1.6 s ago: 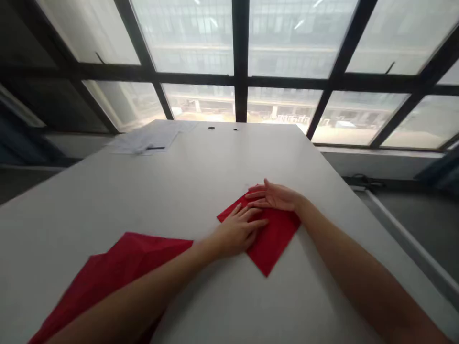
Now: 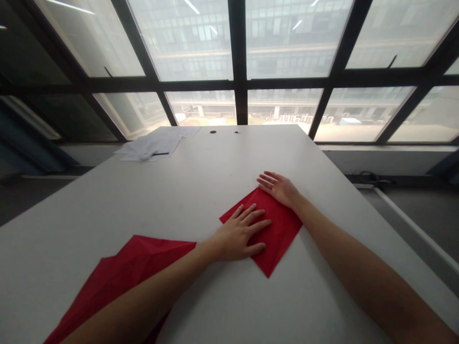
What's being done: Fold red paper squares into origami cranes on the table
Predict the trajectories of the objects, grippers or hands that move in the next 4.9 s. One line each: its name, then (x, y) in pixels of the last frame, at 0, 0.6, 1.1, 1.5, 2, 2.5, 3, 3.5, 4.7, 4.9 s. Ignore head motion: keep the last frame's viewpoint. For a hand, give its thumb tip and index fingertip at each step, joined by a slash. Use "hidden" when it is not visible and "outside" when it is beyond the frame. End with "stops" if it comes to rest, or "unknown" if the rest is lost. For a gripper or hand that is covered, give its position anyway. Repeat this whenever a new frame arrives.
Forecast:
red origami paper square: (261, 223) (263, 223) (263, 224) (263, 227) (260, 217) (261, 212) (262, 210) (262, 205) (258, 212) (257, 210)
left hand: (266, 248)/(274, 222) (259, 232)/(263, 207) (252, 216)/(250, 201) (249, 218)/(258, 215) (250, 221)/(254, 201) (245, 211)/(250, 203) (244, 209)/(250, 206) (247, 211)/(250, 212) (242, 209)/(246, 205) (240, 206)/(243, 207)
right hand: (272, 175)/(268, 172) (273, 177)/(268, 175) (264, 217)/(261, 200) (273, 206)/(265, 199) (270, 217)/(264, 204) (277, 206)/(273, 209) (285, 202)/(280, 202) (270, 208)/(273, 200) (274, 209)/(269, 208) (275, 207)/(272, 208)

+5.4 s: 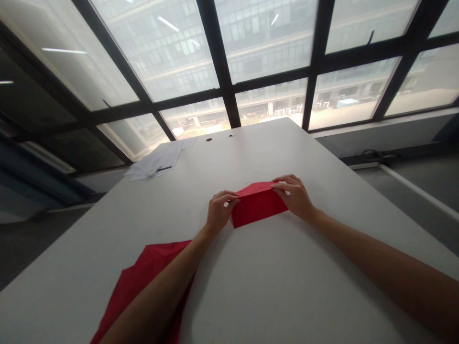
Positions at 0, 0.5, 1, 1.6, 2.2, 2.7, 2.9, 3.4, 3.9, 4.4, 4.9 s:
left hand: (239, 199)/(241, 201) (245, 206)/(247, 206) (243, 206)/(243, 207) (238, 202)/(239, 204) (243, 205)/(247, 195) (247, 209)/(250, 197) (246, 208)/(249, 200) (238, 196)/(241, 196) (244, 204)/(244, 204) (245, 207)/(247, 207) (244, 205)/(246, 208)
right hand: (275, 188)/(270, 189) (275, 195)/(270, 199) (277, 193)/(273, 196) (286, 185)/(282, 187) (270, 207)/(262, 207) (269, 206)/(263, 197) (269, 204)/(264, 201) (271, 192)/(265, 192) (269, 194)/(264, 197) (266, 202)/(263, 204) (267, 204)/(266, 207)

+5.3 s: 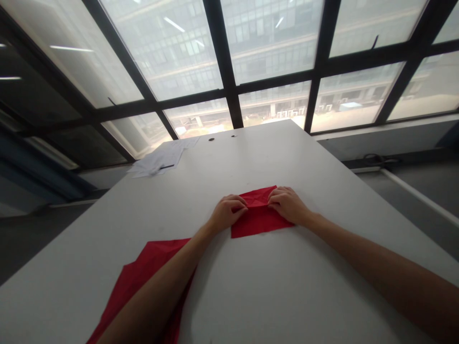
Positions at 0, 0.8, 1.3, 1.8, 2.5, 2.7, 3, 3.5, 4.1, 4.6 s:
left hand: (247, 209)/(247, 212) (249, 211)/(255, 203) (245, 206)/(248, 206) (250, 212)/(253, 197) (253, 220)/(254, 196) (253, 221)/(254, 197) (255, 223)/(257, 198) (261, 222)/(262, 201) (252, 212)/(254, 212) (249, 208)/(251, 209)
right hand: (270, 202)/(269, 209) (266, 208)/(264, 201) (264, 214)/(262, 206) (268, 207)/(265, 208) (264, 211)/(263, 193) (263, 213)/(262, 193) (264, 212)/(258, 196) (262, 215)/(257, 197) (266, 210)/(263, 213) (268, 207)/(265, 209)

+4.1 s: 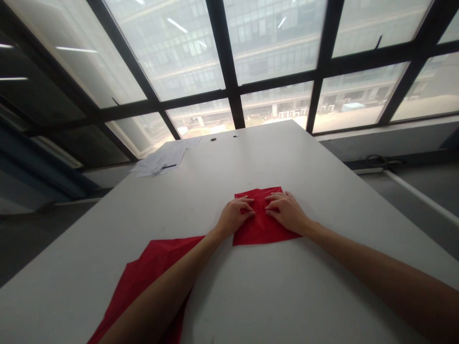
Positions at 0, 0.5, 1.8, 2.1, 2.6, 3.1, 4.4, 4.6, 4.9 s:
red origami paper square: (261, 215) (261, 214) (259, 208) (258, 205) (259, 206) (266, 212) (260, 212) (259, 210) (258, 208)
left hand: (254, 212)/(256, 213) (251, 208)/(253, 209) (245, 201)/(247, 202) (243, 198)/(245, 199) (247, 199)/(247, 201) (261, 219)/(261, 217) (258, 210)/(258, 207) (257, 208)/(254, 193) (251, 201)/(250, 200)
right hand: (268, 210)/(265, 213) (270, 208)/(267, 209) (274, 194)/(267, 195) (277, 191)/(273, 192) (278, 188)/(279, 189) (269, 197)/(267, 198) (262, 205)/(265, 202) (265, 202)/(267, 201) (266, 200)/(268, 200)

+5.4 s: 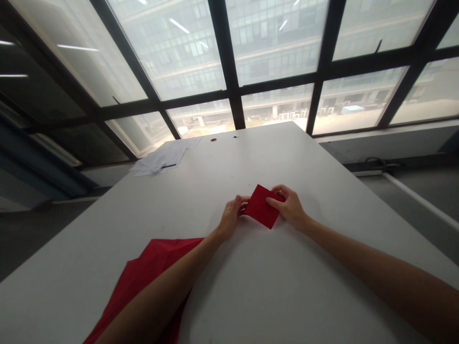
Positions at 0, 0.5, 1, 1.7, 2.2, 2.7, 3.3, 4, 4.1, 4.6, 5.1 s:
left hand: (243, 196)/(255, 203) (259, 207)/(260, 208) (250, 197)/(252, 206) (247, 200)/(247, 186) (252, 201)/(249, 201) (245, 196)/(249, 198) (263, 220)/(267, 205) (253, 215)/(263, 209) (255, 214)/(259, 208) (260, 221)/(264, 204) (250, 208)/(246, 195)
right hand: (266, 199)/(271, 194) (265, 202)/(265, 195) (264, 203)/(263, 193) (266, 199)/(266, 191) (264, 200)/(264, 195) (267, 200)/(266, 195) (274, 190)/(269, 191) (271, 207)/(265, 209) (268, 211)/(267, 214) (277, 182)/(266, 184) (267, 211)/(265, 210)

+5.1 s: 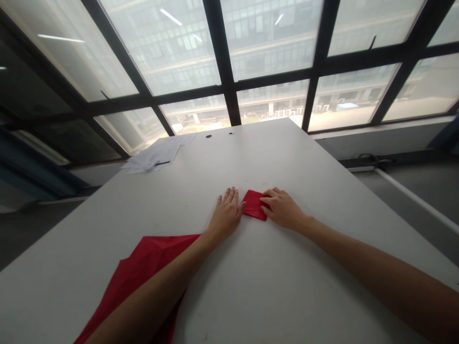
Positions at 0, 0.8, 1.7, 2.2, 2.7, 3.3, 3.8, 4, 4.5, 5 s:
left hand: (245, 204)/(241, 191) (252, 206)/(254, 191) (254, 211)/(256, 198) (253, 213)/(258, 198) (251, 207)/(249, 191) (254, 212)/(262, 206) (255, 212)/(259, 208) (253, 211)/(257, 209) (250, 209)/(256, 198) (253, 212)/(254, 197)
right hand: (262, 207)/(260, 206) (264, 207)/(268, 206) (265, 207)/(260, 207) (265, 194)/(263, 183) (263, 206)/(261, 189) (273, 195)/(268, 195) (268, 203)/(261, 198) (266, 203)/(258, 199) (267, 208)/(256, 208) (276, 206)/(258, 203)

